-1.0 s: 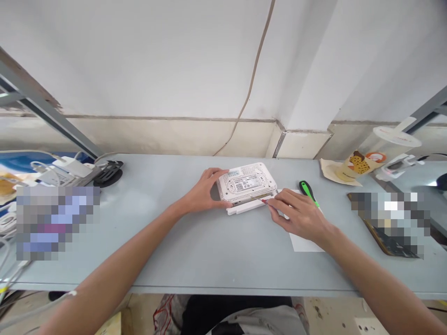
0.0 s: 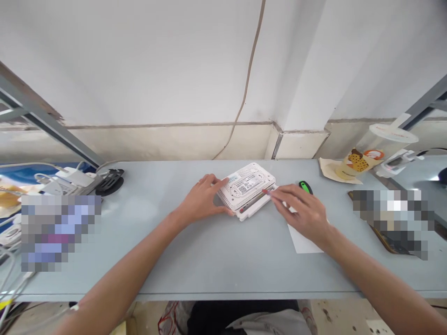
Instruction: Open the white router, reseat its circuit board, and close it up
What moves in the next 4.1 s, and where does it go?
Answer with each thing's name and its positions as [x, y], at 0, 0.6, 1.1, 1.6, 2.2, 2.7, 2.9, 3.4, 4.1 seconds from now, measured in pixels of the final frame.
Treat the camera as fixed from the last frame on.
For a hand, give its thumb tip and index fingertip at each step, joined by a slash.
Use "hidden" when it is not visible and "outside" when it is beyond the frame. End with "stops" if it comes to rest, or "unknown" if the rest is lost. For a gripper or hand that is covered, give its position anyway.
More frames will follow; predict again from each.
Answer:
white perforated router cover: [246, 185] [250, 195] [237, 195] [238, 190] [248, 210] [246, 191] [237, 174] [243, 185] [246, 188]
white router base with antennas: [251, 202] [256, 198] [237, 200] [238, 196] [248, 217] [243, 218] stops
small purple-handled screwdriver: [276, 197] [311, 168] [290, 204] stops
left hand: [235, 214]/[230, 182] [241, 223]/[247, 193] [254, 219]/[242, 205] [234, 207]/[233, 170] [240, 236]/[243, 186] [235, 216]/[235, 179] [221, 195]/[229, 172] [231, 206]/[235, 182] [240, 212]/[236, 183]
right hand: [276, 199]/[270, 198] [302, 172]/[316, 154] [285, 198]/[278, 193] [286, 189]/[280, 183] [266, 234]/[255, 188] [286, 197]/[281, 167] [283, 188]/[280, 171] [275, 197]/[276, 178] [278, 195]/[280, 182]

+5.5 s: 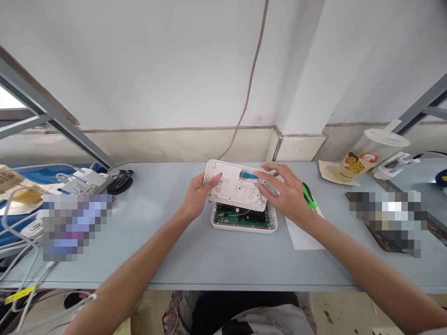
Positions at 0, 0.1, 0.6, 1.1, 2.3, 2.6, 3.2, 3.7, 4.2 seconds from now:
white perforated router cover: [236, 185] [238, 186] [237, 186] [237, 184] [251, 175] stops
white router base with antennas: [244, 217] [244, 217] [244, 217] [244, 217] [244, 217] [247, 208] [247, 212] stops
small purple-handled screwdriver: [291, 206] [291, 206] [291, 206] [291, 206] [291, 206] [291, 206] [291, 198] [261, 226] [247, 235]
blue fiber connector with white lead: [249, 176] [251, 176] [251, 178] [258, 186] [258, 202] stops
left hand: [222, 176]/[219, 186] [224, 176]/[221, 187] [228, 177]/[227, 182] [223, 175]/[220, 186] [238, 174]/[242, 170] [239, 192]/[244, 191] [238, 192]/[240, 193] stops
right hand: [260, 183]/[253, 177] [257, 180]/[251, 178] [256, 182]/[253, 178] [259, 187]/[256, 186] [296, 175]/[295, 180] [284, 187]/[286, 186] [287, 190]/[282, 187] [270, 227]/[263, 220] [261, 246]/[248, 243]

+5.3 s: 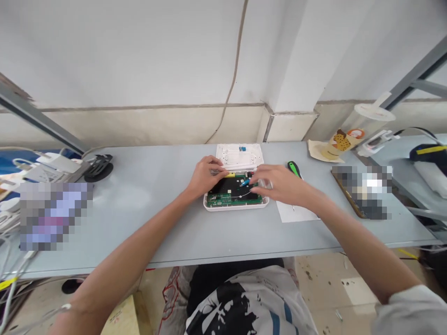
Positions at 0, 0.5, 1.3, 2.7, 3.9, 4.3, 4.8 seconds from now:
white router base with antennas: [236, 192] [234, 192] [234, 194] [240, 193] [245, 198] stops
green circuit board: [235, 191] [226, 193] [230, 194] [237, 190] [243, 188] [245, 179] [245, 178]
blue fiber connector with white lead: [245, 182] [245, 182] [245, 182] [268, 163] [279, 168] [280, 166] [280, 164]
left hand: [227, 172]/[227, 174] [228, 172]/[227, 175] [216, 155]/[224, 173] [222, 209]/[228, 164] [229, 206]/[230, 167] [229, 196]/[233, 154] [233, 214]/[226, 153]
right hand: [252, 189]/[251, 189] [238, 200]/[234, 193] [239, 208]/[228, 208] [262, 169]/[267, 170] [263, 168]/[261, 172] [265, 161]/[265, 168] [266, 161]/[269, 171]

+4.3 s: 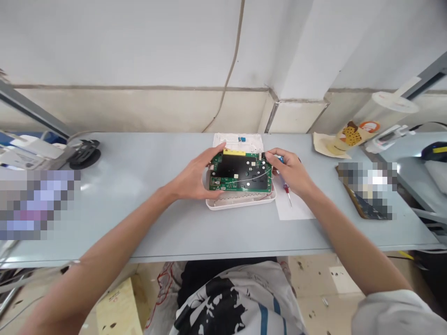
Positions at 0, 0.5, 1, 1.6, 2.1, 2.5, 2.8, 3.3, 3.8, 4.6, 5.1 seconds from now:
green circuit board: [241, 172] [241, 171] [241, 171] [243, 174] [242, 170] [240, 171] [236, 177] [240, 179] [249, 157] [250, 161] [255, 156]
blue fiber connector with white lead: [281, 159] [281, 157] [281, 156] [282, 162] [283, 158] [285, 160] [279, 160] [271, 167] [277, 181] [280, 189] [282, 189]
left hand: [224, 190]/[229, 143] [226, 210]/[221, 143] [229, 205]/[223, 146] [222, 190]/[215, 143] [219, 187]/[221, 147] [222, 192]/[224, 149] [203, 172]/[229, 168] [219, 167]/[225, 173] [254, 145]/[248, 131] [230, 161]/[227, 139] [221, 181]/[236, 168]
right hand: [265, 153]/[264, 161] [265, 154]/[268, 164] [267, 153]/[272, 165] [264, 156]/[266, 164] [266, 151]/[270, 164] [267, 154]/[269, 164] [262, 155]/[264, 167] [253, 161]/[247, 169] [266, 160]/[259, 175] [261, 161]/[256, 162] [266, 160]/[261, 156]

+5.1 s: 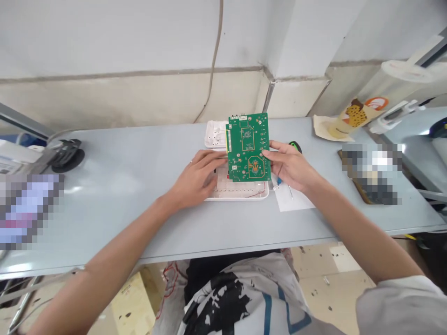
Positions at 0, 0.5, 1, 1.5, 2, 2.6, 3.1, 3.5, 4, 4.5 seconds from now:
white router base with antennas: [236, 184] [230, 183] [230, 181] [236, 185] [233, 180] [223, 180] [224, 182] [223, 182] [226, 180] [230, 180]
green circuit board: [249, 148] [242, 148] [247, 144] [254, 142] [260, 137] [219, 187] [226, 183] [226, 179] [227, 179] [230, 179]
left hand: [214, 177]/[229, 161] [208, 175]/[222, 165] [218, 176]/[226, 160] [224, 180]/[229, 157] [219, 172]/[225, 153] [203, 163]/[213, 156] [201, 159]/[210, 158] [204, 160]/[211, 158] [209, 166]/[214, 159] [214, 200]/[219, 163]
right hand: [260, 151]/[255, 147] [255, 151]/[250, 148] [260, 148]/[257, 143] [265, 149]/[262, 144] [262, 148]/[264, 139] [241, 190]/[227, 189] [243, 185]/[231, 183] [243, 184]/[228, 180] [245, 172]/[239, 172] [247, 165]/[245, 165]

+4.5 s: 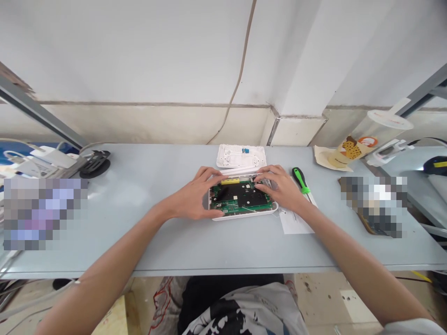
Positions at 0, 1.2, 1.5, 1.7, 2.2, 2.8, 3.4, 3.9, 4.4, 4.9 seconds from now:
left hand: [224, 215]/[231, 180] [227, 212]/[235, 181] [228, 211]/[235, 182] [228, 212]/[233, 184] [230, 211]/[232, 208] [233, 210]/[234, 209] [236, 205]/[236, 209] [223, 210]/[237, 184] [228, 212]/[238, 183] [228, 211]/[238, 174]
right hand: [256, 184]/[254, 184] [254, 199]/[250, 177] [257, 207]/[240, 175] [257, 206]/[241, 179] [260, 188]/[256, 190] [270, 176]/[269, 180] [266, 189]/[266, 193] [254, 204]/[249, 190] [258, 206]/[242, 188] [258, 207]/[239, 177]

